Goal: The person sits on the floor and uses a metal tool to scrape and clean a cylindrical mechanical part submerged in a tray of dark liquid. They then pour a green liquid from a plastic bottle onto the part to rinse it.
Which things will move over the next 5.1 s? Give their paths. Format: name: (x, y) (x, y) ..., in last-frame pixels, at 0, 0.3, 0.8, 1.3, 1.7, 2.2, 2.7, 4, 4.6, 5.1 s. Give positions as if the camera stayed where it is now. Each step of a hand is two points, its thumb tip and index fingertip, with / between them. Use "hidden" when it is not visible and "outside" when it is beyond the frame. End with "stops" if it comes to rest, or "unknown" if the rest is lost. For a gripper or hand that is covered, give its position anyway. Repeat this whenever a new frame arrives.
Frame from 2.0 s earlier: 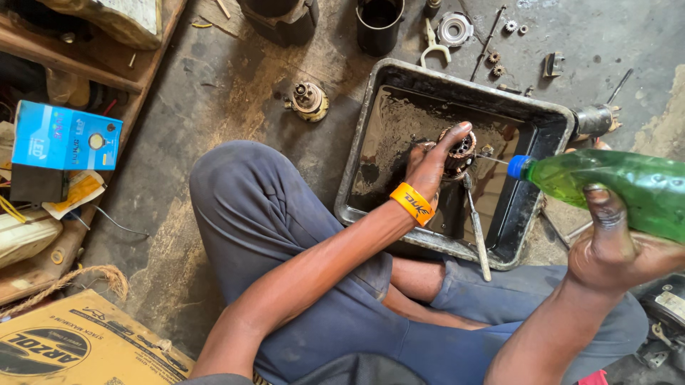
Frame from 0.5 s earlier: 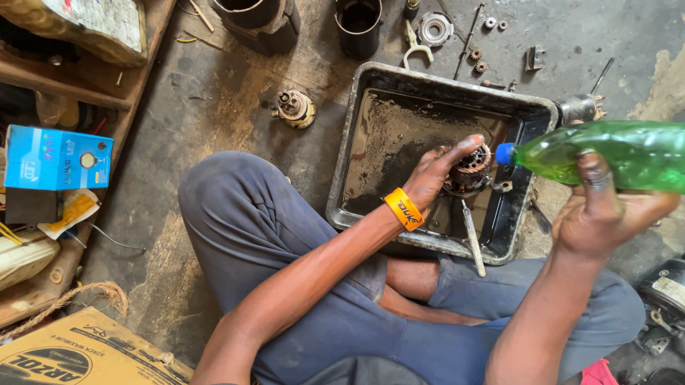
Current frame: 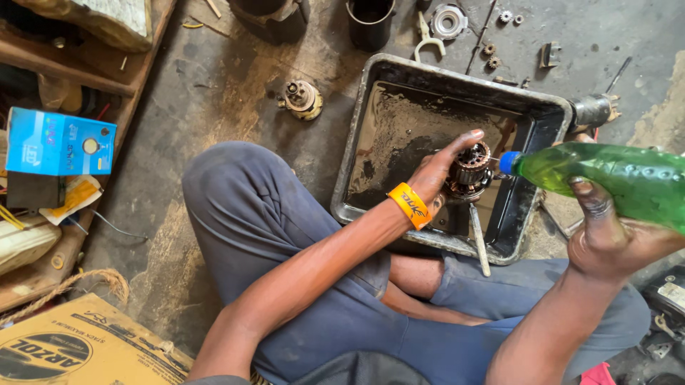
green plastic bottle with blue cap: (608, 180) (592, 178) (586, 176) (630, 202) outside outside outside outside outside outside
cylindrical motor armature with copper windings: (470, 169) (467, 170) (467, 170) (461, 166) (464, 159) (465, 152) (469, 154) (477, 162) (474, 162) (470, 158)
left hand: (474, 136)/(482, 151) (477, 137)/(478, 158) (475, 136)/(478, 159) (446, 122)/(467, 146) (436, 120)/(472, 142) (443, 122)/(468, 135) (454, 133)/(471, 136) (473, 155)/(475, 137) (457, 137)/(476, 146) (454, 130)/(472, 141)
right hand: (584, 174)/(626, 158) (560, 171)/(589, 157) (555, 170)/(597, 152) (622, 205)/(644, 182) (660, 198)/outside (662, 190)/outside (658, 186)/outside (637, 170)/outside (636, 173)/outside (631, 175)/(679, 166)

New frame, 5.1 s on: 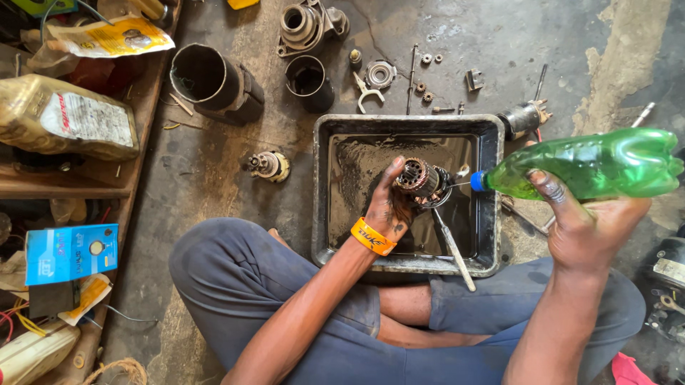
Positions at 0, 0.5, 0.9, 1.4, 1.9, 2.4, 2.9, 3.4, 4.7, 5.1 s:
green plastic bottle with blue cap: (586, 168) (587, 166) (581, 167) (574, 166) (570, 167) (564, 168) (559, 167) (554, 166) (567, 160) (554, 164)
left hand: (398, 161)/(419, 166) (408, 168)/(426, 170) (409, 169)/(432, 170) (404, 166)/(426, 169) (403, 165)/(425, 169) (404, 163)/(427, 169) (401, 163)/(423, 166) (400, 162)/(422, 165) (398, 159)/(427, 164) (398, 159)/(421, 162)
right hand: (535, 171)/(571, 154) (541, 167)/(577, 157) (536, 173)/(580, 158) (534, 172)/(584, 151) (531, 174)/(577, 156) (524, 176)/(573, 152) (525, 178)/(567, 156) (518, 178)/(564, 154) (521, 166)/(553, 149) (511, 170)/(543, 148)

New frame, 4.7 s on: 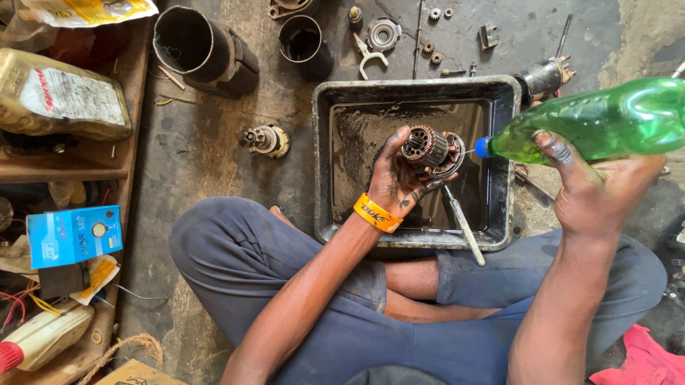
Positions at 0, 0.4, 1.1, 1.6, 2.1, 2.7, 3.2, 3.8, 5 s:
green plastic bottle with blue cap: (594, 125) (578, 131) (563, 152) (599, 161) (668, 159) outside outside (677, 169) (656, 152)
cylindrical motor armature with copper windings: (430, 149) (429, 148) (419, 146) (418, 145) (424, 141) (434, 145) (440, 151) (445, 164) (457, 177)
left hand: (402, 130)/(434, 134) (401, 130)/(428, 132) (396, 125)/(417, 124) (384, 122)/(423, 126) (391, 127)/(431, 125) (402, 140)/(434, 130) (410, 148)/(444, 125) (432, 166)/(450, 130) (478, 222)/(450, 134)
right hand: (540, 134)/(578, 112) (528, 139)/(567, 113) (510, 158)/(559, 130) (541, 160)/(602, 132) (604, 159)/outside (634, 154)/outside (633, 156)/outside (612, 161)/outside (601, 147)/(684, 122)

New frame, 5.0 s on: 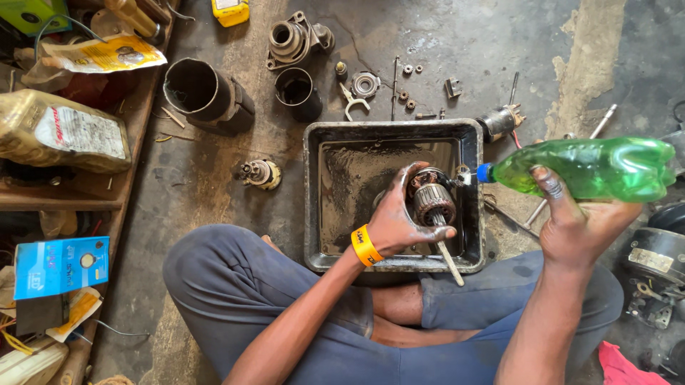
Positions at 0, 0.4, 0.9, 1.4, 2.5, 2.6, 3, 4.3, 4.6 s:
green plastic bottle with blue cap: (580, 170) (577, 175) (567, 177) (569, 174) (572, 173) (572, 173) (567, 187) (560, 199) (553, 200)
cylindrical motor armature with copper windings: (432, 199) (438, 207) (442, 209) (441, 208) (437, 205) (437, 204) (433, 200) (421, 200) (419, 199)
left hand: (452, 237)/(424, 163) (457, 253)/(429, 162) (454, 257)/(435, 167) (456, 256)/(432, 165) (455, 250)/(430, 165) (455, 249)/(429, 164) (454, 239)/(421, 162) (431, 196)/(419, 181) (421, 187)/(414, 183)
right hand: (540, 168)/(595, 148) (534, 175)/(577, 155) (525, 177)/(584, 153) (532, 181)/(597, 154) (526, 175)/(568, 157) (527, 174)/(567, 159) (539, 190)/(594, 162) (536, 206)/(560, 192) (540, 209)/(562, 181)

